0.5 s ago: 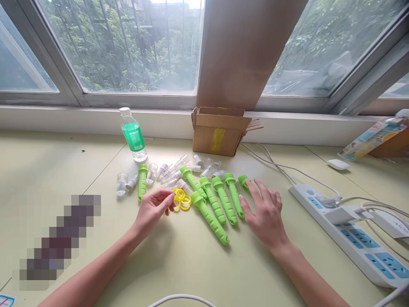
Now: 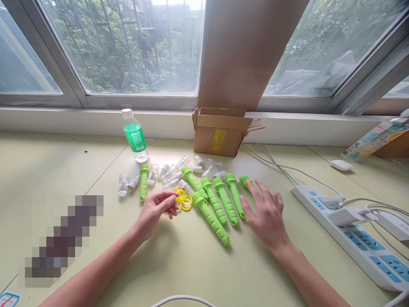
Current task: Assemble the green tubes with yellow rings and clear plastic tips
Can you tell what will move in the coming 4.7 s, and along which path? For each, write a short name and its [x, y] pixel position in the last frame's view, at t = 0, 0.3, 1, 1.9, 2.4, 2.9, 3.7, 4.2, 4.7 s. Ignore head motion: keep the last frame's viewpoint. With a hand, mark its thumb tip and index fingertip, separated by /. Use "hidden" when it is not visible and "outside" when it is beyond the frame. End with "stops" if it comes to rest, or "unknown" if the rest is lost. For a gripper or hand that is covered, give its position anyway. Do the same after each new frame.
green plastic tube: [251, 191] [251, 191] [251, 191] [251, 191] [251, 191] [251, 191] [254, 194] [229, 200] [218, 216]
yellow plastic ring: hidden hidden hidden hidden hidden hidden [172, 205] [170, 206] [192, 199]
left hand: [176, 198]/[178, 197] [177, 199]/[178, 198] [182, 211]/[185, 194] [176, 204]/[178, 206] [174, 203]/[180, 204] [182, 207]/[180, 203] [177, 204]/[181, 200] [176, 202]/[181, 199] [192, 199]/[192, 194]
right hand: [246, 199]/[246, 183] [246, 199]/[246, 183] [247, 198]/[248, 183] [247, 200]/[246, 192] [252, 202]/[247, 189] [255, 201]/[249, 187] [255, 200]/[252, 185] [236, 212]/[232, 193] [227, 224]/[217, 207]

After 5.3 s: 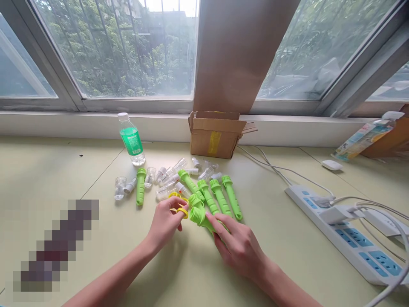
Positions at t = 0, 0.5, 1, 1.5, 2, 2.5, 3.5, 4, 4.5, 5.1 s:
yellow plastic ring: [182, 212] [179, 209] [181, 213] [184, 210] [186, 211] [192, 210] [195, 212] stops
left hand: [190, 206]/[188, 209] [189, 204]/[190, 207] [192, 207]/[191, 210] [190, 208]/[188, 210] [192, 209]/[191, 211] [194, 215]/[192, 211] [196, 218]/[191, 220] [197, 221]/[191, 221] [201, 229]/[192, 219] [199, 225]/[191, 219]
right hand: [221, 231]/[207, 215] [223, 229]/[210, 213] [222, 229]/[210, 212] [219, 236]/[203, 222] [218, 234]/[204, 220] [220, 231]/[207, 216] [225, 228]/[206, 219] [222, 229]/[207, 218] [222, 229]/[208, 214] [218, 234]/[207, 213]

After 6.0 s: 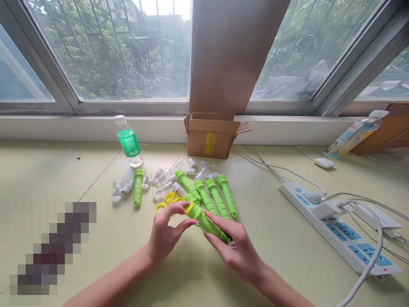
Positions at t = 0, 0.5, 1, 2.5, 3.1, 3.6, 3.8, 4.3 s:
green plastic tube: [208, 224] [207, 224] [208, 225] [211, 234] [209, 234] [210, 233] [211, 233] [209, 230]
right hand: [209, 234]/[203, 212] [207, 234]/[201, 210] [205, 232]/[199, 211] [207, 229]/[206, 225] [207, 224]/[199, 227] [205, 230]/[206, 225] [205, 227]/[204, 226] [205, 226]/[202, 223]

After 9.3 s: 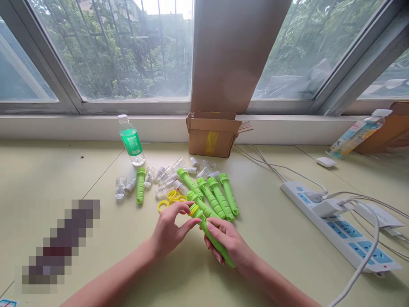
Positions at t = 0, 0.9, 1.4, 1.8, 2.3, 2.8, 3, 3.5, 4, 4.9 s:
green plastic tube: [213, 236] [207, 223] [206, 222] [207, 222] [207, 223] [208, 223] [208, 223] [209, 225] [210, 227] [212, 229]
right hand: [206, 223]/[205, 236] [203, 232]/[201, 220] [204, 228]/[201, 217] [205, 228]/[202, 217] [205, 226]/[203, 217] [205, 225]/[203, 216] [206, 226]/[203, 216] [206, 225]/[202, 218] [207, 224]/[202, 225] [209, 222]/[203, 229]

